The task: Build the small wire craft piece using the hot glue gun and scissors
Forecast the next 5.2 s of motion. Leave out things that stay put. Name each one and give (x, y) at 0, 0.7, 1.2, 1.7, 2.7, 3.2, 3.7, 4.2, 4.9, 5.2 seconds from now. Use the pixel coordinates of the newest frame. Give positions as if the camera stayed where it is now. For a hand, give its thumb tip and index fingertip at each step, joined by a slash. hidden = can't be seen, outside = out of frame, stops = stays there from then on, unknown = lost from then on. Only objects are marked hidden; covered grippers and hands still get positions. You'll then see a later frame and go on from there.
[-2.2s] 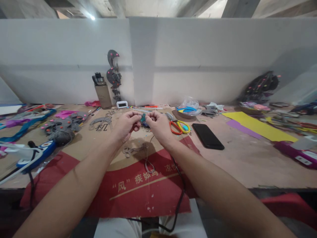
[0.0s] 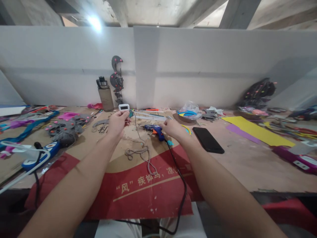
small teal craft piece with gray yarn: (131, 114) (130, 116) (130, 115) (130, 115) (131, 113) (138, 117) (144, 120) (145, 119) (148, 120) (152, 120)
blue hot glue gun: (157, 130) (155, 108) (149, 112) (148, 113) (144, 116) (153, 124) (154, 128) stops
left hand: (131, 112)/(130, 112) (130, 113)/(127, 115) (130, 112)/(127, 115) (131, 112)/(128, 115) (130, 114)/(129, 114) (137, 114)/(135, 116) (145, 118)/(143, 119) (146, 118)/(143, 118) (148, 120)/(145, 120) (150, 123)/(151, 122)
right hand: (159, 124)/(163, 129) (154, 121)/(154, 112) (148, 122)/(146, 118) (147, 122)/(147, 111) (148, 124)/(146, 116) (156, 130)/(156, 129) (148, 120)/(150, 118) (148, 121)/(149, 121) (152, 116)/(151, 120) (154, 116)/(152, 119)

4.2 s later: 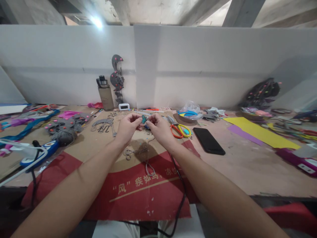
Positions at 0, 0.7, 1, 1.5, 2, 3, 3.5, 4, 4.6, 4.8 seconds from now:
small teal craft piece with gray yarn: (144, 119) (147, 119) (151, 120) (147, 127) (147, 125) (145, 120) stops
left hand: (144, 118)/(142, 118) (147, 120)/(144, 120) (148, 123)/(149, 122) (146, 123)/(144, 129) (146, 121)/(145, 125) (145, 119)/(142, 122) (146, 120)/(141, 118) (147, 121)/(143, 120) (149, 122)/(145, 120) (150, 123)/(147, 121)
right hand: (147, 121)/(148, 121) (151, 116)/(150, 120) (153, 116)/(151, 119) (147, 122)/(145, 124) (149, 121)/(148, 122) (149, 120)/(147, 122) (149, 119)/(149, 122) stops

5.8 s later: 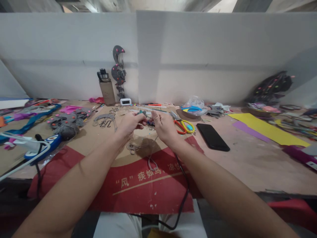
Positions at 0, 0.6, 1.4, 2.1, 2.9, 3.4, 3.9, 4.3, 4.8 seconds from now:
small teal craft piece with gray yarn: (142, 113) (148, 115) (147, 118) (150, 117) (150, 115) (145, 123) (144, 134) stops
left hand: (147, 117)/(146, 119) (150, 118)/(149, 118) (148, 115)/(146, 115) (151, 115)/(150, 114) (145, 108)/(147, 112) (137, 110)/(137, 114) (142, 112)/(140, 120) (146, 114)/(144, 117) (145, 116)/(141, 117)
right hand: (151, 111)/(150, 121) (153, 112)/(152, 115) (150, 116)/(148, 115) (151, 114)/(151, 117) (154, 109)/(153, 112) (147, 119)/(147, 124) (151, 119)/(149, 117) (151, 112)/(148, 113) (146, 114)/(142, 115)

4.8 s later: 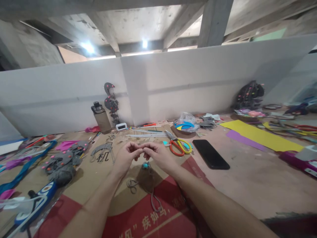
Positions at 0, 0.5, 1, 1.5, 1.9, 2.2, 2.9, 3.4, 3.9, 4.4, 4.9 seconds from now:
small teal craft piece with gray yarn: (146, 165) (146, 165) (146, 165) (146, 165) (146, 165) (146, 165) (146, 165) (146, 165) (145, 169) (141, 156) (144, 155)
left hand: (143, 149)/(139, 149) (145, 156)/(141, 153) (141, 150)/(138, 151) (138, 147)/(140, 148) (145, 151)/(144, 153) (144, 152)/(144, 155) (144, 153)/(144, 156) (145, 153)/(145, 154) (143, 168)/(146, 168) (142, 154)/(141, 152) (144, 152)/(142, 150)
right hand: (143, 148)/(140, 149) (145, 154)/(144, 158) (146, 148)/(148, 158) (143, 151)/(141, 151) (145, 149)/(143, 150) (145, 152)/(144, 154) (144, 152)/(144, 155) (150, 149)/(149, 151) (148, 157)/(149, 162) (146, 153)/(146, 147) (147, 152)/(147, 152)

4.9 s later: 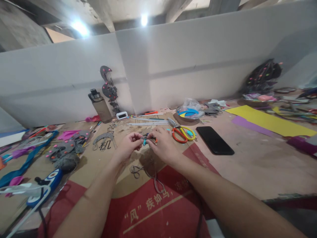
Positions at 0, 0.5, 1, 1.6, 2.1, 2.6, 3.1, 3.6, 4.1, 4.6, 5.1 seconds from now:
small teal craft piece with gray yarn: (145, 142) (143, 140) (144, 138) (145, 135) (144, 137) (145, 139) (135, 134) (106, 125) (118, 127) (132, 130) (128, 130)
blue hot glue gun: (152, 138) (152, 138) (152, 138) (152, 138) (152, 138) (152, 138) (152, 138) (152, 138) (152, 138) (157, 139) (150, 131)
left hand: (145, 140)/(142, 138) (143, 138)/(139, 136) (144, 138)/(140, 137) (147, 138)/(145, 136) (145, 136)/(143, 138) (146, 136)/(144, 139) (136, 131)/(133, 134) (105, 124)/(102, 127) unknown
right hand: (148, 140)/(148, 139) (151, 137)/(151, 139) (144, 141)/(148, 134) (149, 138)/(148, 139) (148, 140)/(146, 140) (150, 137)/(148, 139) (147, 140)/(145, 141) (147, 141)/(147, 146) (155, 144)/(157, 147) (160, 141)/(163, 141) (152, 133)/(151, 124)

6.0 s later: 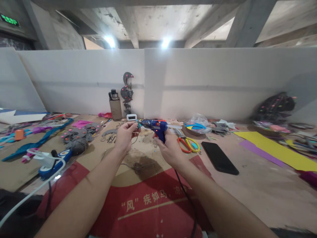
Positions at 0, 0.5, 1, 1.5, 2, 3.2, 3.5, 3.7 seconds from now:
small teal craft piece with gray yarn: (139, 125) (139, 125) (139, 125) (138, 124) (142, 126) (151, 132) (153, 134) (154, 135)
blue hot glue gun: (158, 126) (158, 126) (158, 126) (160, 125) (163, 131) (159, 137) stops
left hand: (139, 122)/(137, 124) (139, 123)/(137, 124) (139, 122)/(137, 124) (137, 123)/(135, 124) (140, 124)/(139, 125) (151, 130)/(150, 133) (153, 131)/(151, 135) (154, 132)/(151, 136)
right hand: (156, 136)/(155, 130) (155, 136)/(155, 128) (156, 136)/(155, 128) (157, 136)/(157, 132) (162, 138)/(164, 138) (156, 134)/(154, 133) (157, 132)/(157, 134) (157, 132)/(158, 133)

